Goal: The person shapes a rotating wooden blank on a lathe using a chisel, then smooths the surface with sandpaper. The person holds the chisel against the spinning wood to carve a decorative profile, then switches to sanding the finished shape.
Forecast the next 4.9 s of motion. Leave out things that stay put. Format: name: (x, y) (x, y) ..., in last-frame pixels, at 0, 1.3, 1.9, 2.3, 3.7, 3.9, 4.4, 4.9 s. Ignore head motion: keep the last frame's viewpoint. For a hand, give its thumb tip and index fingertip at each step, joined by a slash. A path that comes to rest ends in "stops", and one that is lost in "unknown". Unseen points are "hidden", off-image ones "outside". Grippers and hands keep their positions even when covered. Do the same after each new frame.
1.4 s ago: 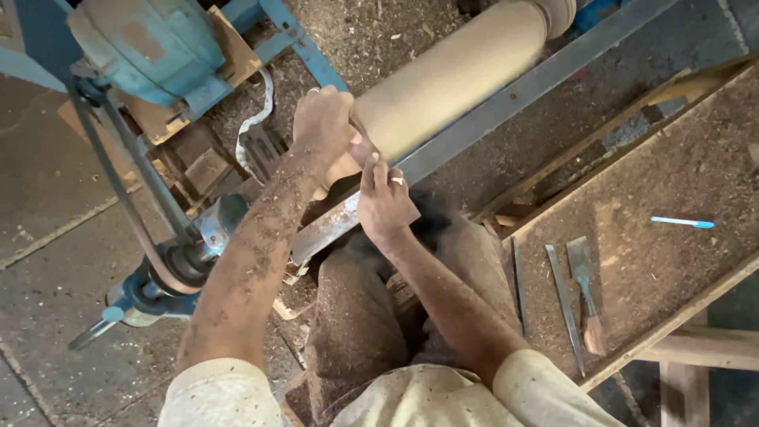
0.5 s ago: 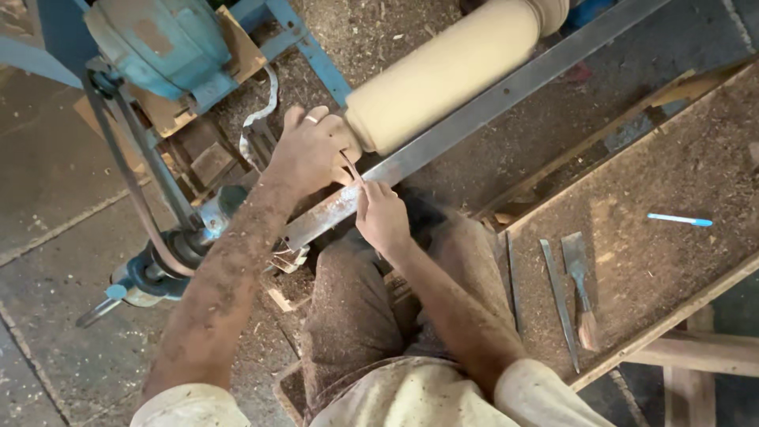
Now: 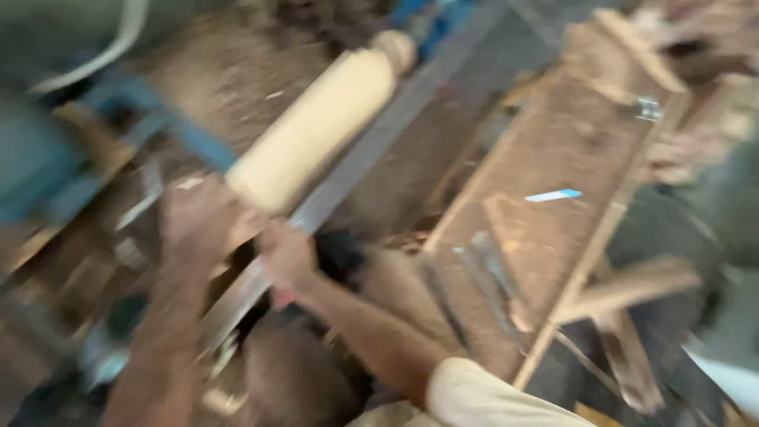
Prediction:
red sandpaper strip: (275, 285) (260, 206) (269, 278) (276, 212) (260, 242) (263, 228) (266, 225) (265, 211)
left hand: (234, 224)/(234, 206) (311, 238)/(312, 227) (279, 203)/(277, 192) (253, 200)/(238, 187) (241, 238)/(230, 216) (236, 199)/(233, 194) (239, 195)/(235, 194) (248, 206)/(231, 191)
right hand: (259, 227)/(253, 222) (270, 224)/(278, 237) (254, 239)/(266, 236) (287, 228)/(284, 209) (260, 247)/(261, 238) (262, 226)/(266, 231) (268, 220)/(263, 222) (278, 231)/(273, 211)

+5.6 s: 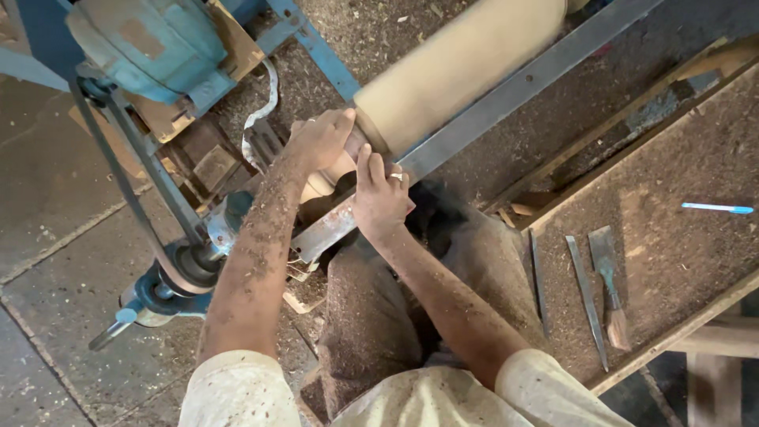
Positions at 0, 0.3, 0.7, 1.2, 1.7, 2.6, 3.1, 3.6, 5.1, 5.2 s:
red sandpaper strip: (356, 145) (349, 151) (356, 142) (356, 142) (355, 142) (341, 162) (356, 142) (340, 160) (345, 174) (344, 174)
left hand: (349, 128)/(351, 114) (338, 135)/(340, 119) (351, 118)/(348, 111) (346, 121)/(346, 113) (347, 125)/(347, 116) (334, 135)/(328, 112) (346, 128)/(347, 117) (333, 128)/(327, 108) (330, 149)/(322, 144) (328, 146)/(322, 143)
right hand: (362, 186)/(368, 146) (360, 187)/(361, 151) (363, 169)/(366, 143) (365, 172)/(368, 145) (368, 181)/(367, 146) (358, 189)/(355, 159) (358, 173)/(367, 143) (354, 189)/(352, 157) (340, 175)/(342, 173) (341, 177)/(340, 173)

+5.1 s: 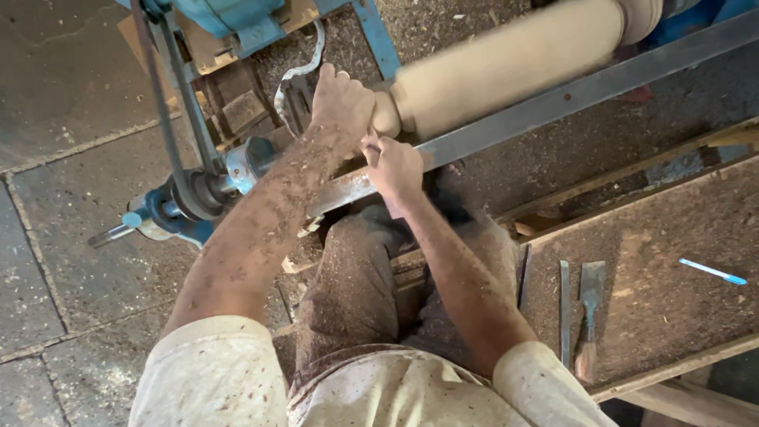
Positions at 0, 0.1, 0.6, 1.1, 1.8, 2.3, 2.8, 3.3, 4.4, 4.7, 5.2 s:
red sandpaper strip: (371, 147) (370, 147) (377, 149) (387, 153) (407, 197) (396, 212) (395, 213) (393, 212) (388, 203) stops
left hand: (363, 120)/(357, 113) (362, 116)/(357, 112) (365, 124)/(360, 113) (382, 97)/(384, 94) (393, 110)/(397, 100) (374, 123)/(370, 112) (367, 119)/(366, 118) (378, 125)/(372, 110) (388, 108)/(389, 96) (385, 123)/(388, 97) (392, 111)/(397, 95)
right hand: (367, 146)/(368, 146) (367, 149)/(366, 145) (368, 142)/(379, 155) (382, 136)/(389, 147) (388, 136)/(391, 133) (370, 142)/(376, 145) (366, 141)/(372, 149) (376, 136)/(380, 139) (384, 130)/(386, 126) (385, 134)/(382, 132) (388, 128)/(395, 143)

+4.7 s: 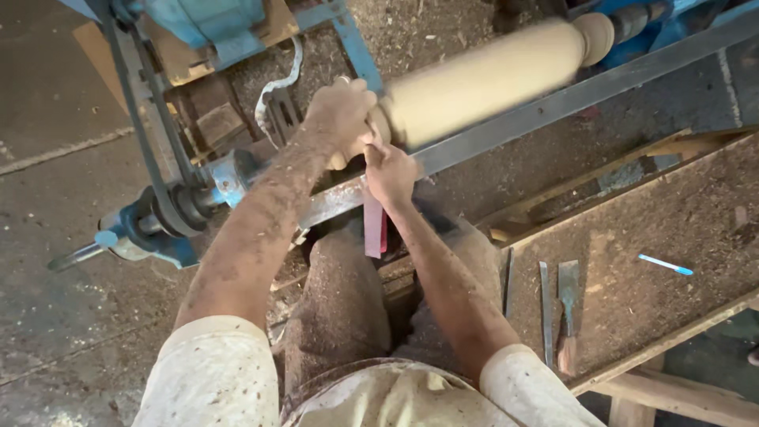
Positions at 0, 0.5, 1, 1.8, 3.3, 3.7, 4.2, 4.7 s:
red sandpaper strip: (375, 213) (372, 214) (370, 210) (392, 168) (362, 190) (357, 156) (338, 158) (349, 169)
left hand: (369, 136)/(372, 111) (376, 125)/(381, 109) (378, 111)/(377, 103) (390, 105)/(391, 86) (350, 127)/(348, 121) (342, 119)/(340, 111) (351, 126)/(333, 128) (340, 153)/(341, 132)
right hand: (371, 146)/(367, 144) (374, 140)/(379, 156) (375, 137)/(382, 150) (389, 149)/(395, 137) (357, 156)/(363, 165) (356, 161)/(361, 159) (336, 179)/(343, 146) (329, 190)/(341, 155)

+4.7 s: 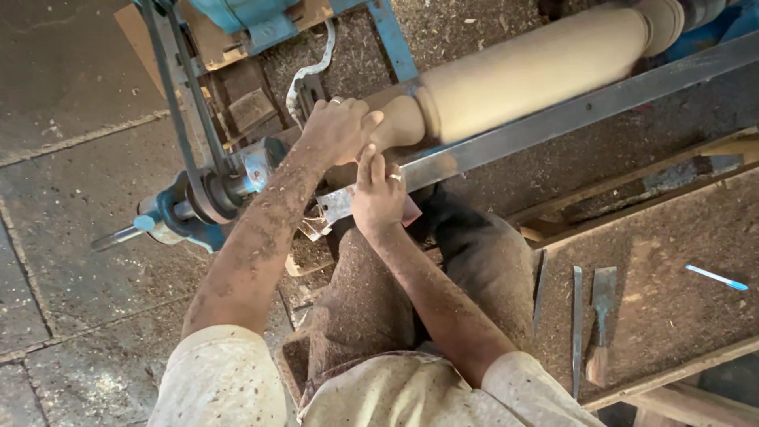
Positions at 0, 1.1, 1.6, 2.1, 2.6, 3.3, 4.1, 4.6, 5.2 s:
red sandpaper strip: (379, 160) (367, 138) (365, 155) (364, 161) (364, 123) (352, 130) (630, 297) (534, 299) (560, 296)
wide chisel with wooden handle: (601, 324) (601, 324) (601, 324) (601, 324) (601, 324) (601, 324) (601, 324) (601, 324) (631, 334)
long flat steel chisel: (576, 331) (576, 331) (576, 331) (576, 331) (576, 331) (576, 331) (576, 331) (576, 331) (591, 311)
thin dark metal chisel: (538, 291) (538, 291) (538, 291) (538, 291) (538, 291) (538, 291) (538, 291) (538, 291) (569, 293)
left hand: (370, 143)/(373, 121) (357, 112)/(358, 106) (350, 127)/(345, 115) (352, 125)/(349, 115) (364, 127)/(355, 76) (345, 119)/(341, 83) (286, 220)/(323, 217) (295, 201)/(319, 209) (286, 212)/(293, 225)
right hand: (358, 181)/(372, 146) (368, 157)/(372, 146) (358, 154)/(364, 155) (358, 154)/(366, 162) (369, 178)/(375, 145) (362, 183)/(364, 146) (610, 327)/(623, 302) (529, 351)/(544, 325) (550, 329)/(571, 317)

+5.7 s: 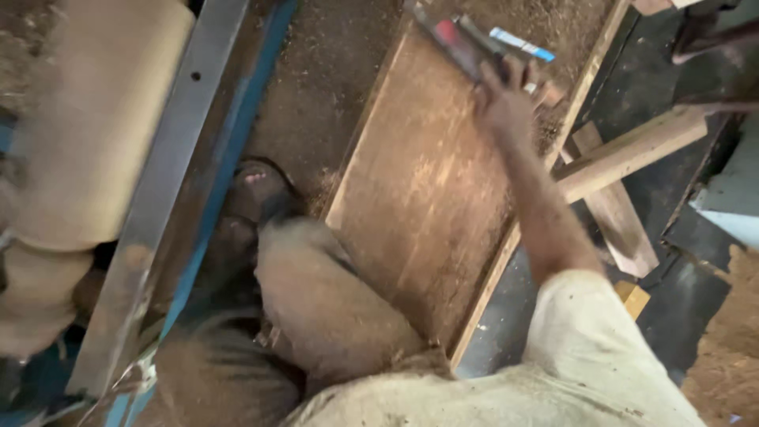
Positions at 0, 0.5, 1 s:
red sandpaper strip: (463, 50) outside (511, 12)
wide chisel with wooden handle: (512, 65) outside outside
long flat steel chisel: (489, 47) outside outside
thin dark metal chisel: (446, 46) outside outside
blue and white pen: (522, 44) outside outside
right hand: (477, 92)/(481, 67) (534, 10)/outside (525, 18)/(571, 11)

